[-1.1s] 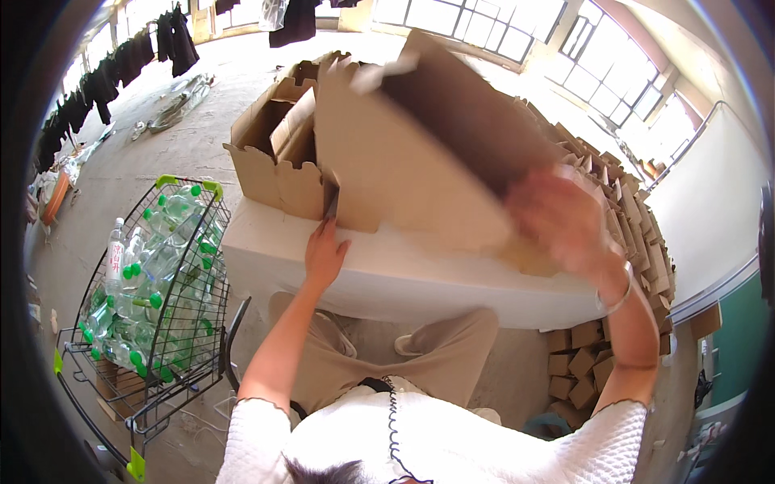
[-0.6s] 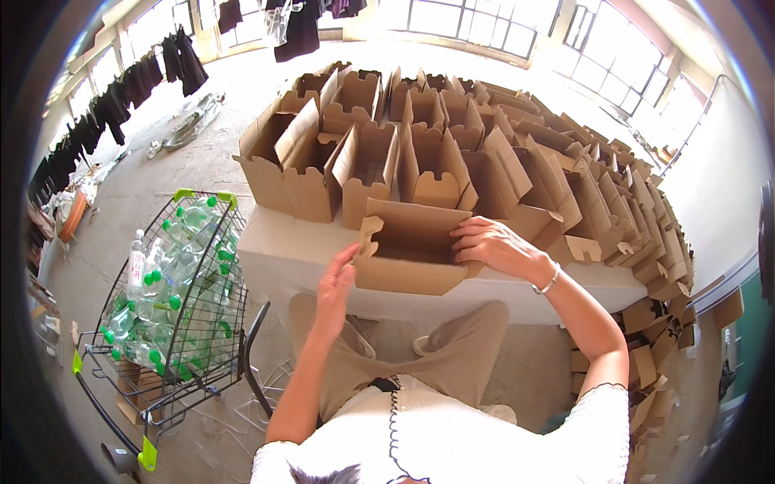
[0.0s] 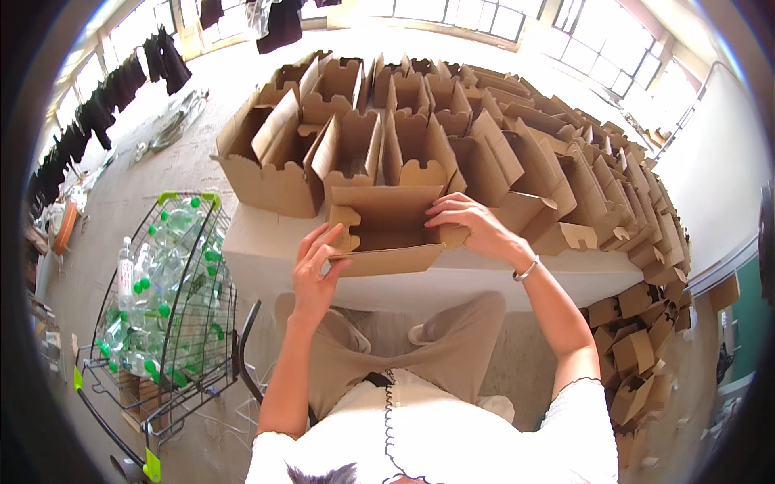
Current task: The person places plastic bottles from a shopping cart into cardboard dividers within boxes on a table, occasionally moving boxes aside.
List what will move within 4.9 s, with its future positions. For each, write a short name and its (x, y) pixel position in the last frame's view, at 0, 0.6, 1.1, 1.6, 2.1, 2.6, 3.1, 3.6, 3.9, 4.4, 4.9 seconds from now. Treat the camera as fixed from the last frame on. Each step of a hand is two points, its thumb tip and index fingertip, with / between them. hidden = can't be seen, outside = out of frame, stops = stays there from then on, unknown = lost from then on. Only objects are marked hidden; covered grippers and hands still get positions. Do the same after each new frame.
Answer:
open brown cardboard box: (390, 230) (381, 234) (386, 245) (384, 241) (382, 238) (380, 231) (381, 232) (384, 230) (381, 231) (386, 231) (376, 233)
clear plastic bottle with green cap: (177, 284) (177, 284) (177, 284) (177, 284) (177, 284) (177, 284) (179, 285) (147, 289) (124, 326) (135, 315) (133, 282)
left hand: (344, 262)/(338, 256) (308, 233)/(321, 224) (331, 228)/(323, 242) (323, 230)/(332, 241) (332, 233)/(342, 244) (190, 304)/(188, 302) (176, 301)/(177, 313) (124, 271)/(118, 290) (99, 296)/(94, 313) (136, 287)/(115, 293) (151, 285)/(128, 280)
right hand: (465, 234)/(432, 224) (418, 248)/(430, 223) (419, 264)/(440, 233) (407, 281)/(434, 219) (417, 284)/(424, 197) (414, 281)/(422, 199) (414, 279)/(421, 200) (414, 280)/(419, 202) (410, 279)/(420, 202) (414, 278)/(420, 204) (400, 281)/(417, 207)

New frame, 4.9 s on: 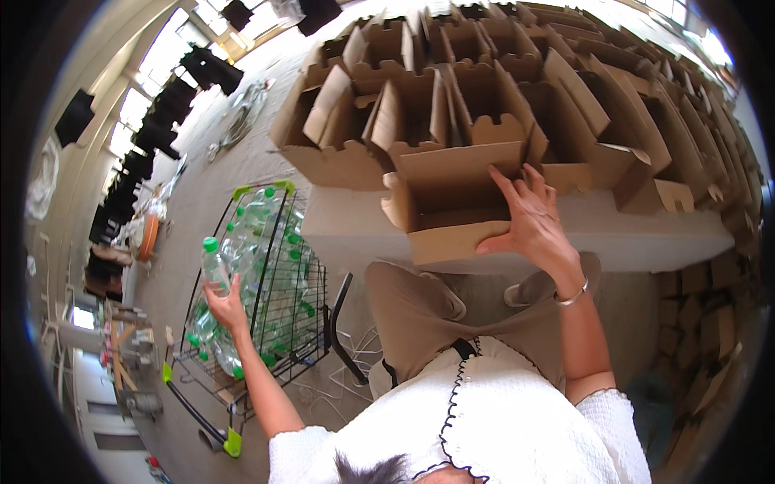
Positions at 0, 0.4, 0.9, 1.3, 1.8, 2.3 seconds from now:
clear plastic bottle with green cap: (218, 276) (321, 210) (446, 171) (469, 190) (462, 207) (462, 210)
left hand: (236, 275)/(213, 274) (351, 240)/(303, 174) (471, 198)/(451, 153) (463, 222)/(460, 178) (447, 227)/(445, 200) (424, 223)/(420, 208)
right hand: (487, 252)/(499, 169) (485, 250)/(504, 169) (473, 242)/(517, 165) (471, 244)/(522, 165) (458, 245)/(513, 163) (466, 243)/(505, 167)

